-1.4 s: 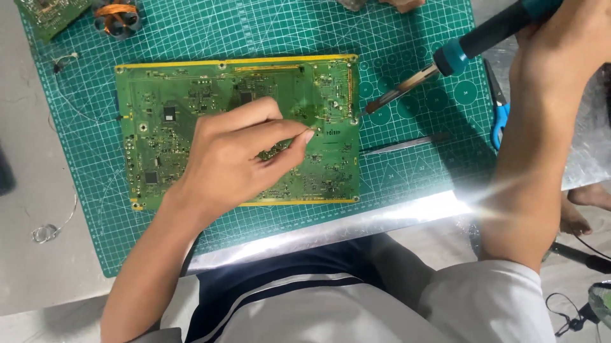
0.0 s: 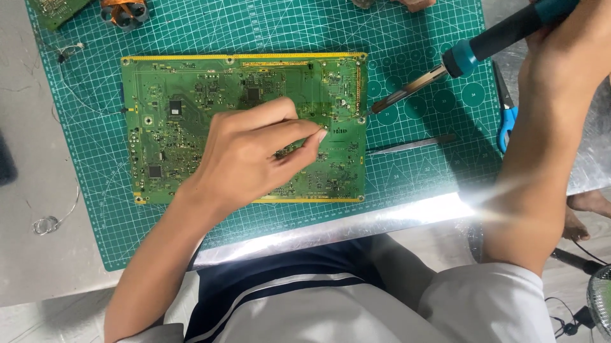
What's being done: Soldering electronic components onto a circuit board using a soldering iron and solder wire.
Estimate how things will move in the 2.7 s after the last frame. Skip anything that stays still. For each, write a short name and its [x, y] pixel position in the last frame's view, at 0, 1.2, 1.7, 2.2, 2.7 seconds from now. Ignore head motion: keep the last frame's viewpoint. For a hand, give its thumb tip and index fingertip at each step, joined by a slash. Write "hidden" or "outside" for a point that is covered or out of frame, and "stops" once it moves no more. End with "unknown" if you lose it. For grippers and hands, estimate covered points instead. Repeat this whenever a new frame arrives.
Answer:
right hand: outside [575, 2]/[556, 3] [569, 9]/[550, 8] [569, 14]/[548, 11] [557, 15]/[543, 2]

